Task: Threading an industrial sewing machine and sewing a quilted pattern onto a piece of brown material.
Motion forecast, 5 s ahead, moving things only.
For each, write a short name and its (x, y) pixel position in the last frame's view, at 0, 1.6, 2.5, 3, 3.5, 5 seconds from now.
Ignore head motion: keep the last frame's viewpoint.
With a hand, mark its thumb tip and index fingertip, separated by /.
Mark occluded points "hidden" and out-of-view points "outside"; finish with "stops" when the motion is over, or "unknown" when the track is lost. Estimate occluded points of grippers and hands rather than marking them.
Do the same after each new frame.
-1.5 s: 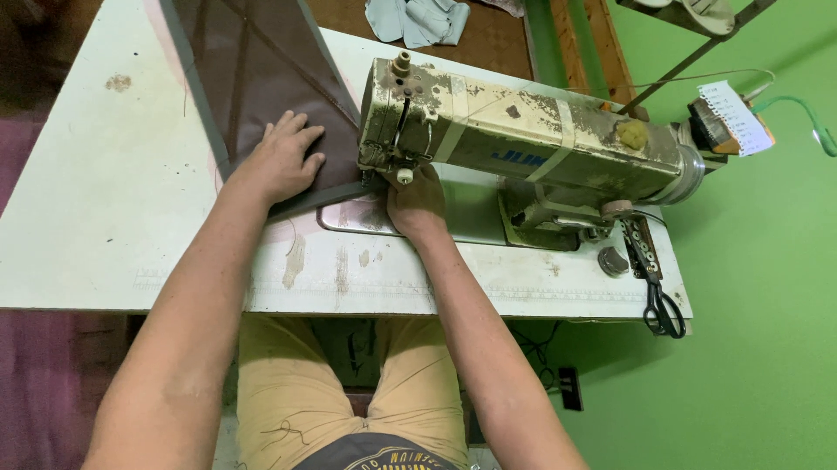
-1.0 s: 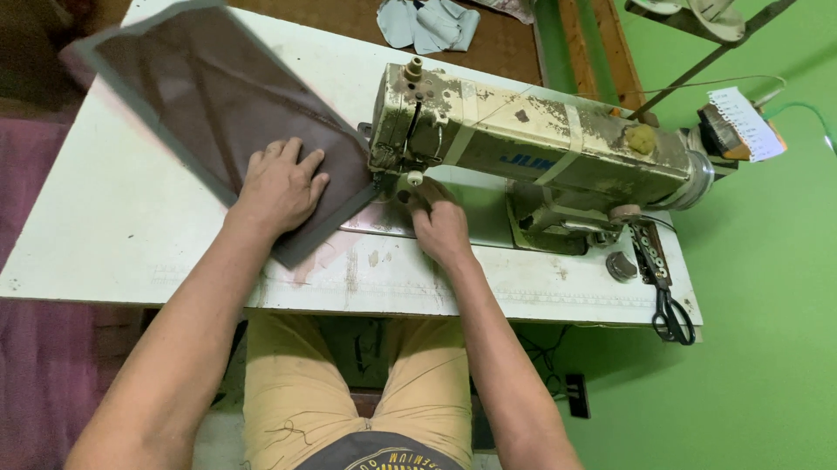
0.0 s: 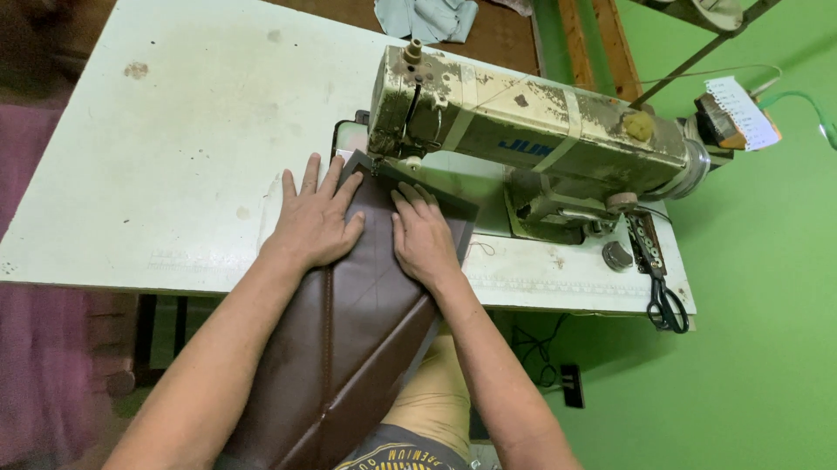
brown quilted panel with gray edges: (347, 313) (352, 280) (360, 280) (360, 281) (360, 281) (361, 274)
left hand: (362, 219)/(359, 179) (361, 187)/(363, 149) (328, 198)/(347, 176) (326, 197)/(346, 179) (333, 195)/(345, 179) (361, 223)/(357, 190)
right hand: (388, 212)/(388, 197) (391, 182)/(395, 162) unknown

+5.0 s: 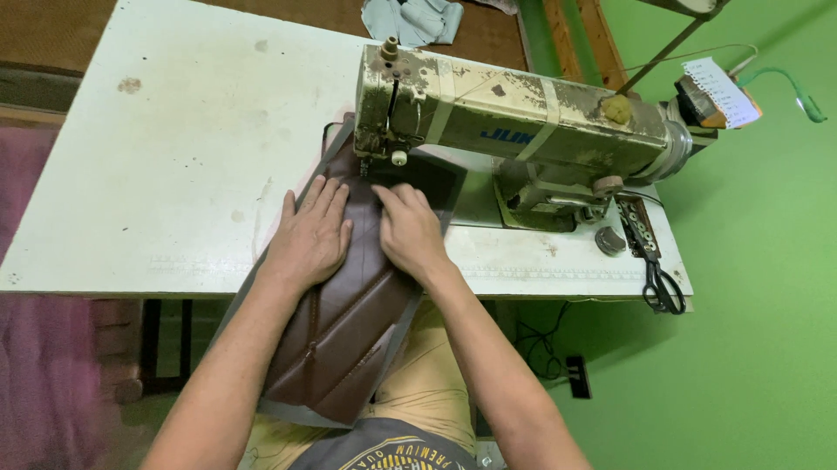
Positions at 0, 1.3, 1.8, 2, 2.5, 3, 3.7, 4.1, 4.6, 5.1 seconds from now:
brown quilted panel with gray edges: (353, 272) (351, 275) (351, 276) (351, 274) (347, 254) (344, 232) (342, 213) stops
left hand: (351, 222)/(345, 190) (350, 240)/(349, 207) (353, 250)/(346, 211) (353, 244)/(345, 206) (353, 224)/(345, 182) (354, 202)/(347, 162) (351, 170)/(345, 136) (358, 275)/(328, 207) (361, 301)/(326, 215) (352, 318)/(325, 231)
right hand: (388, 210)/(374, 190) (394, 271)/(381, 246) (388, 249)/(395, 216) (389, 242)/(395, 210) (390, 214)/(394, 189) (390, 191)/(399, 170) (396, 169)/(408, 168) (380, 210)/(395, 212) (368, 237)/(362, 211) (354, 318)/(351, 290)

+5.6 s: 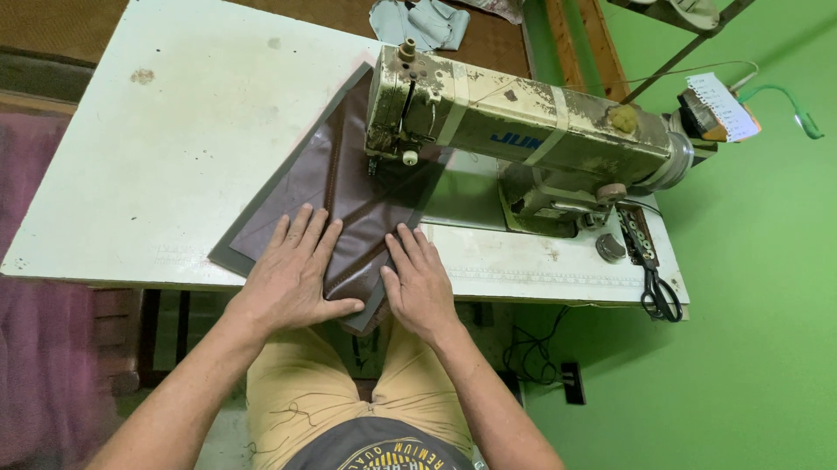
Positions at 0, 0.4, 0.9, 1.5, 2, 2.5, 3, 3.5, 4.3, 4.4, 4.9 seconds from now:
brown quilted panel with gray edges: (349, 204) (351, 191) (352, 163) (355, 131) (358, 119) (359, 110) (359, 105) (360, 97) (358, 89) (356, 89) (319, 76)
left hand: (362, 312)/(339, 225) (367, 297)/(339, 212) (372, 265)/(342, 185) (372, 231)/(344, 157) (375, 215)/(345, 143) (371, 203)/(338, 139) (365, 195)/(337, 130) (368, 186)/(337, 124) (367, 166)/(337, 109) (367, 166)/(334, 109) (348, 141)/(318, 112)
right hand: (385, 265)/(388, 236) (385, 252)/(390, 223) (385, 225)/(390, 195) (379, 183)/(398, 211) (384, 189)/(400, 167) (383, 180)/(398, 167) (384, 172)/(400, 178) (385, 162)/(408, 185) (403, 170)/(420, 185) (406, 169)/(418, 186) (641, 199)/(612, 202)

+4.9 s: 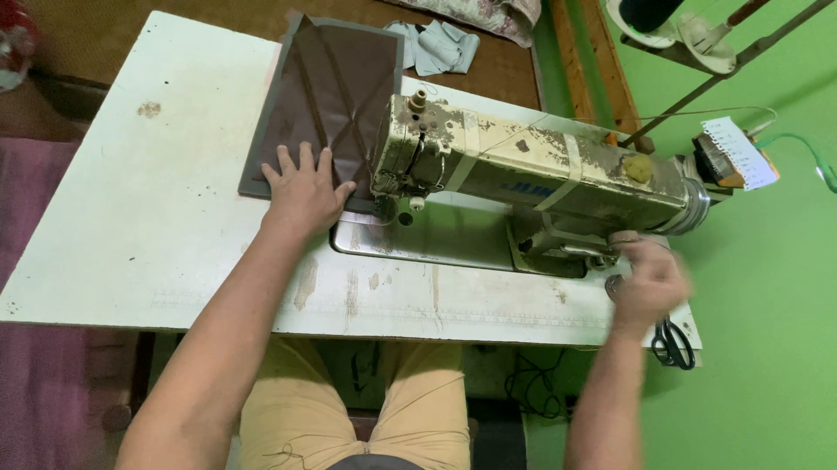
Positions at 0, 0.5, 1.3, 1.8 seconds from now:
brown quilted panel with gray edges: (327, 114) (295, 120) (258, 132) (245, 133)
left hand: (354, 179)/(325, 147) (369, 190)/(366, 160) (368, 197)/(370, 169) (366, 195)/(364, 164)
right hand: (655, 251)/(624, 252) (709, 171)/(698, 186) (687, 220)/(666, 230) (718, 203)/(677, 205)

